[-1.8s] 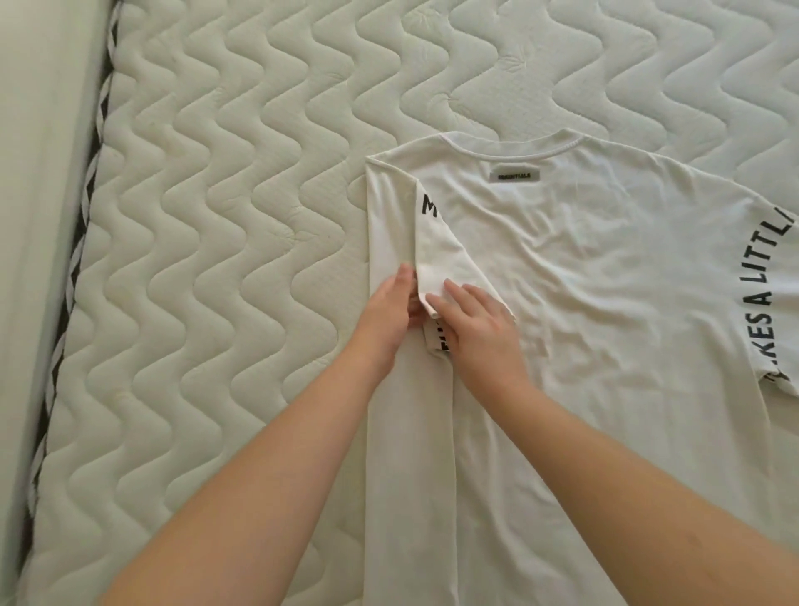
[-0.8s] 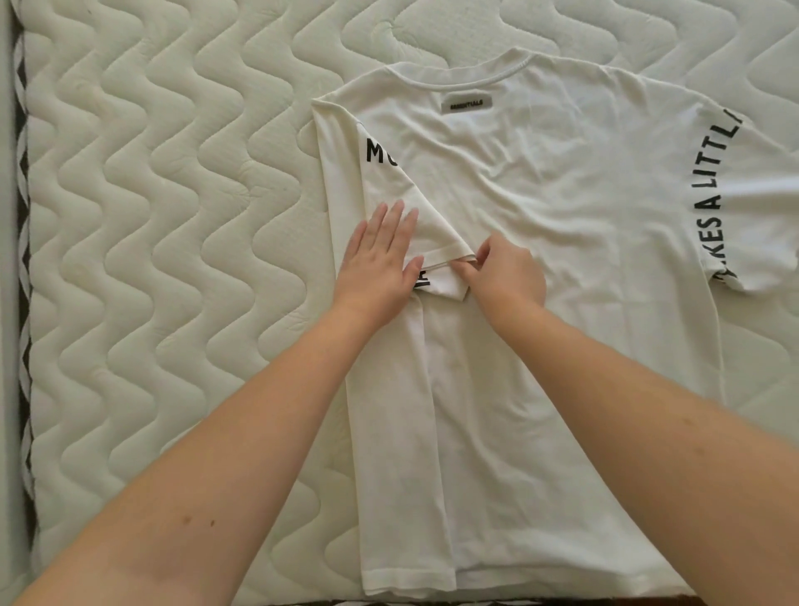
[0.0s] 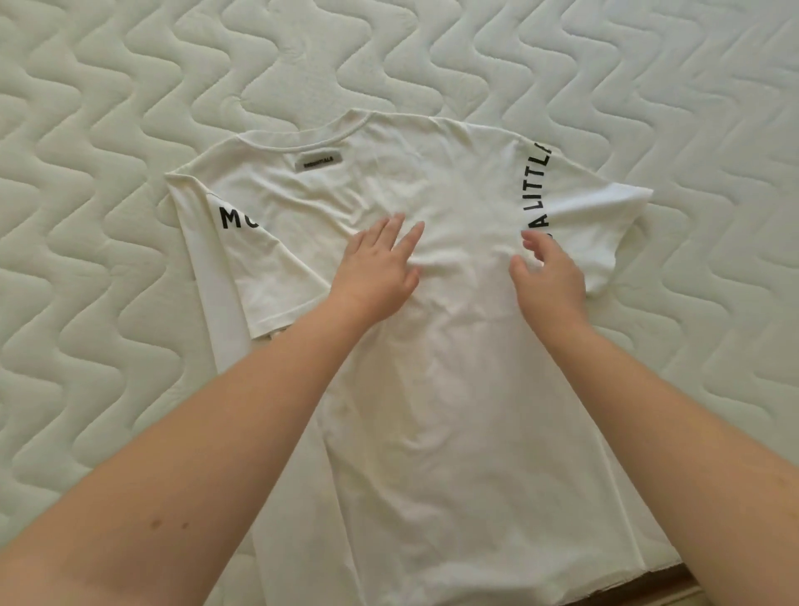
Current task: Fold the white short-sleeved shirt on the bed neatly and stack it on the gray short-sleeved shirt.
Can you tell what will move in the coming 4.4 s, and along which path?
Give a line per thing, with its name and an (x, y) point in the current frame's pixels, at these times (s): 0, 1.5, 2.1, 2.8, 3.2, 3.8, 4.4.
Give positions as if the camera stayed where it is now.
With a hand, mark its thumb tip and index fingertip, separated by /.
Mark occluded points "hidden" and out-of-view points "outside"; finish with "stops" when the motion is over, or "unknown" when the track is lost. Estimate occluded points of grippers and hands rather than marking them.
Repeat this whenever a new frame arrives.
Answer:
white short-sleeved shirt with black lettering: (418, 362) (389, 336) (357, 342) (367, 348) (366, 347) (368, 354) (380, 351)
left hand: (416, 262)/(416, 217) (419, 189)/(425, 189) (360, 179)/(340, 165) (434, 120)/(416, 115) (448, 118)/(423, 128) (424, 167)/(419, 176) (486, 374)/(476, 374)
right hand: (518, 256)/(523, 232) (429, 223)/(431, 206) (394, 257)/(401, 242) (458, 244)/(471, 242) (457, 245)/(470, 243) (452, 258)/(469, 242) (529, 404)/(516, 379)

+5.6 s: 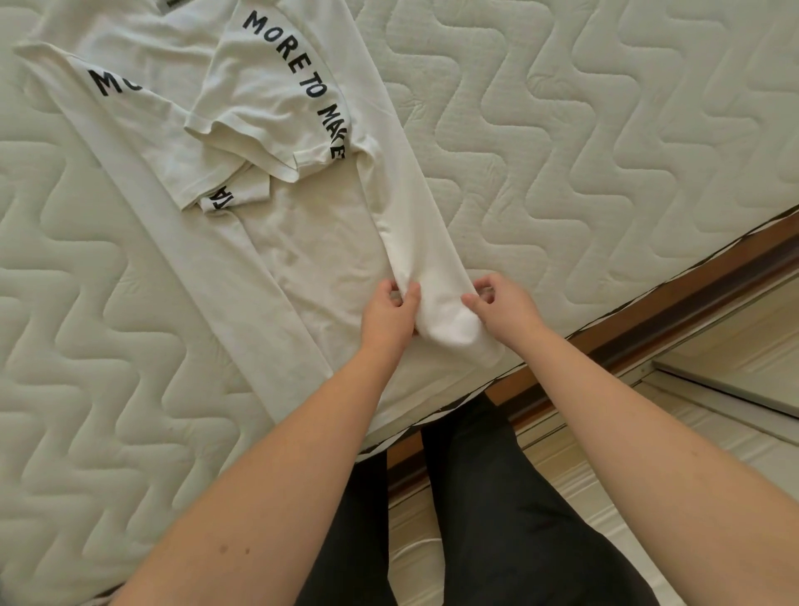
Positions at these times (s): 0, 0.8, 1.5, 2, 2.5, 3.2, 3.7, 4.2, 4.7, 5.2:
white short-sleeved shirt with black lettering: (300, 206) (293, 204) (297, 206) (291, 208) (296, 213) (299, 210) (287, 206) (288, 216) (283, 203) (284, 209)
left hand: (416, 285)/(409, 286) (450, 354)/(450, 372) (408, 294)/(403, 300) (415, 326)/(407, 329) (389, 239)/(365, 234) (360, 194)/(342, 194) (272, 166)/(276, 179) (210, 88)/(194, 108) (167, 72)/(151, 71) outside
right hand: (463, 293)/(471, 292) (481, 337)/(494, 338) (465, 291)/(474, 292) (457, 336)/(470, 314) (441, 252)/(454, 245) (404, 189)/(418, 184) (385, 139)/(389, 115) (338, 170)/(328, 149) (300, 151)/(296, 134) (340, 73)/(360, 63)

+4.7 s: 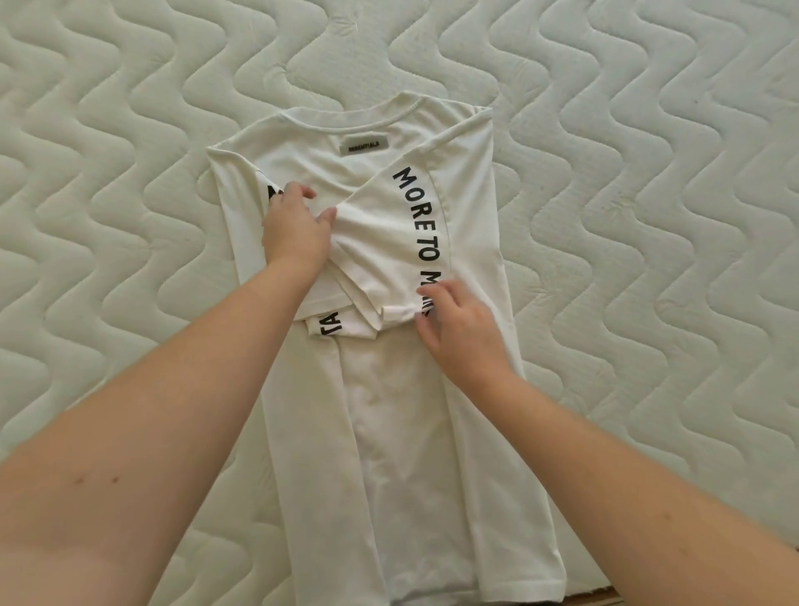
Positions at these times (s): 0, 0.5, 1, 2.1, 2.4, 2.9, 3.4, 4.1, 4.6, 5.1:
white short-sleeved shirt with black lettering: (387, 350) (382, 347) (384, 338) (385, 336) (382, 341) (386, 339) (386, 331) stops
left hand: (329, 207)/(313, 199) (454, 149)/(445, 123) (476, 109)/(472, 116) (488, 111)/(488, 105) (416, 140)/(395, 139) (383, 187)/(390, 182) (424, 250)/(413, 226) (386, 164)/(377, 131) (305, 127)/(287, 117) (292, 106)/(278, 91)
right hand: (424, 313)/(425, 295) (478, 242)/(496, 235) (476, 234)/(496, 238) (487, 229)/(496, 238) (486, 231)/(495, 236) (484, 234)/(496, 234) (489, 203)/(501, 200) (473, 119)/(509, 109) (488, 114)/(496, 116) (482, 112)/(494, 117)

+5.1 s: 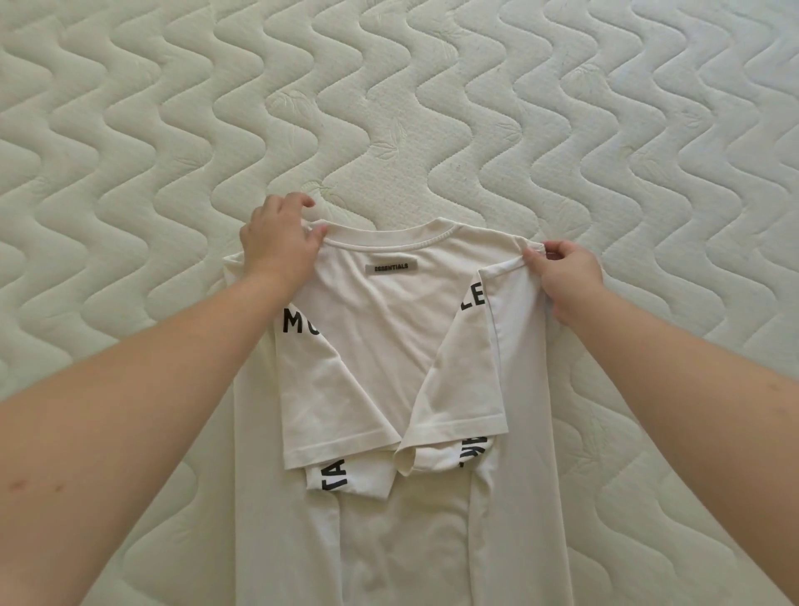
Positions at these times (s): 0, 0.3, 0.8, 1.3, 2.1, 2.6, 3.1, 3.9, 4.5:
white short-sleeved shirt with black lettering: (397, 481) (397, 482) (405, 477) (398, 479) (402, 511) (400, 513) (400, 492) (410, 521) (420, 529)
left hand: (322, 223)/(310, 206) (250, 285)/(234, 265) (239, 253)/(236, 259) (250, 285)/(246, 294) (252, 438)/(247, 456) (443, 401)/(426, 366) (462, 327)/(449, 328) (497, 525)/(489, 544) outside
right hand: (520, 244)/(531, 247) (540, 235)/(542, 238) (531, 243)/(538, 250) (521, 277)/(532, 287) (532, 395)/(546, 401) (526, 380)/(544, 372) (566, 341)/(563, 360) (546, 485)/(559, 500) (602, 590)/outside

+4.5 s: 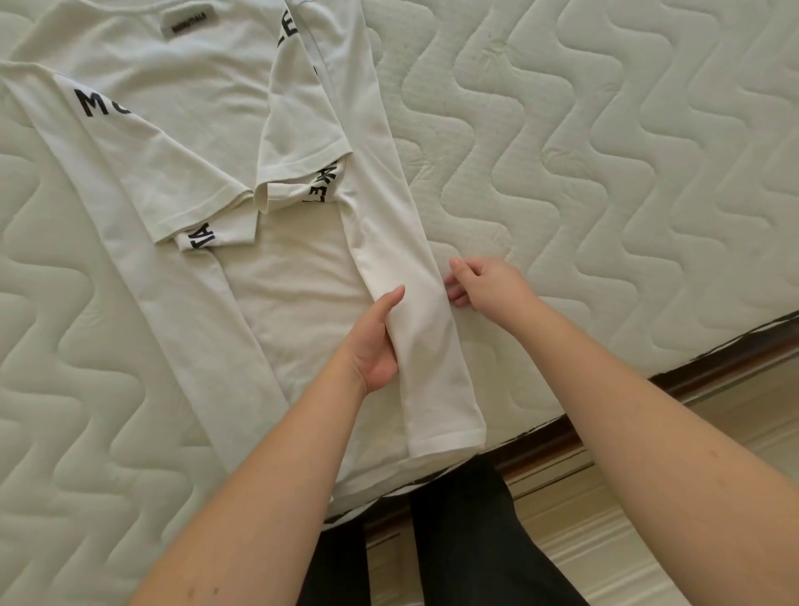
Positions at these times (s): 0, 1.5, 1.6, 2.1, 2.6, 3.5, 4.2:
white short-sleeved shirt with black lettering: (293, 256) (283, 253) (279, 250) (245, 299) (185, 339) (282, 482) (197, 355)
left hand: (406, 290)/(435, 299) (281, 483)/(252, 493) (277, 497)/(265, 501) (215, 559)/(209, 549) outside outside outside/(140, 400)
right hand: (451, 260)/(446, 288) (464, 422)/(479, 412) (465, 425)/(477, 412) (483, 446)/(471, 426) (506, 479)/(495, 464) (568, 602)/(534, 552) (394, 294)/(345, 311)

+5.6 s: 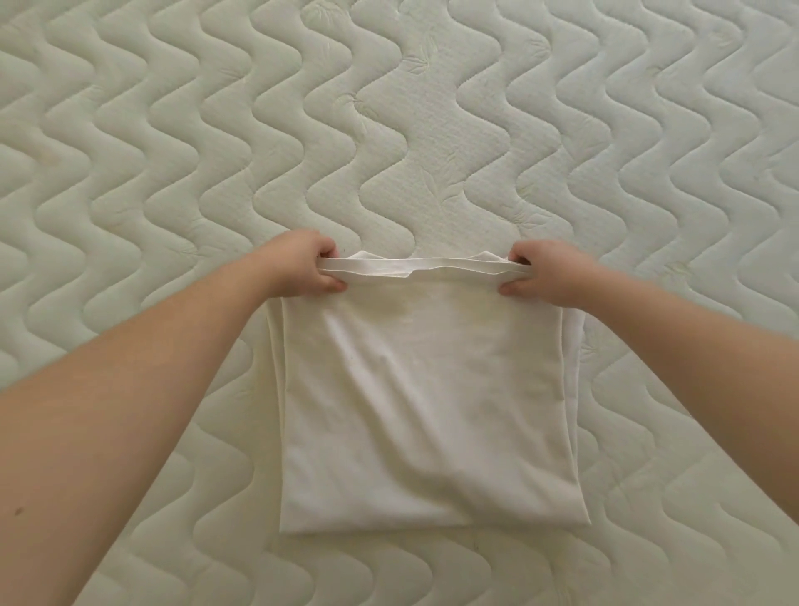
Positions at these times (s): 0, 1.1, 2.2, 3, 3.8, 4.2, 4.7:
white short-sleeved shirt with black lettering: (427, 394) (436, 298) (427, 313) (431, 317) (543, 387) (571, 399) (575, 402)
left hand: (340, 287)/(327, 274) (295, 404)/(312, 384) (293, 398)/(281, 401) (340, 422)/(327, 406) (582, 542)/(559, 539) (633, 597)/outside (656, 404)/(691, 421)
right hand: (499, 288)/(511, 272) (609, 401)/(565, 367) (525, 411)/(535, 419) (524, 411)/(524, 410) (711, 403)/(700, 404) (706, 435)/(708, 431) (624, 550)/(625, 540)

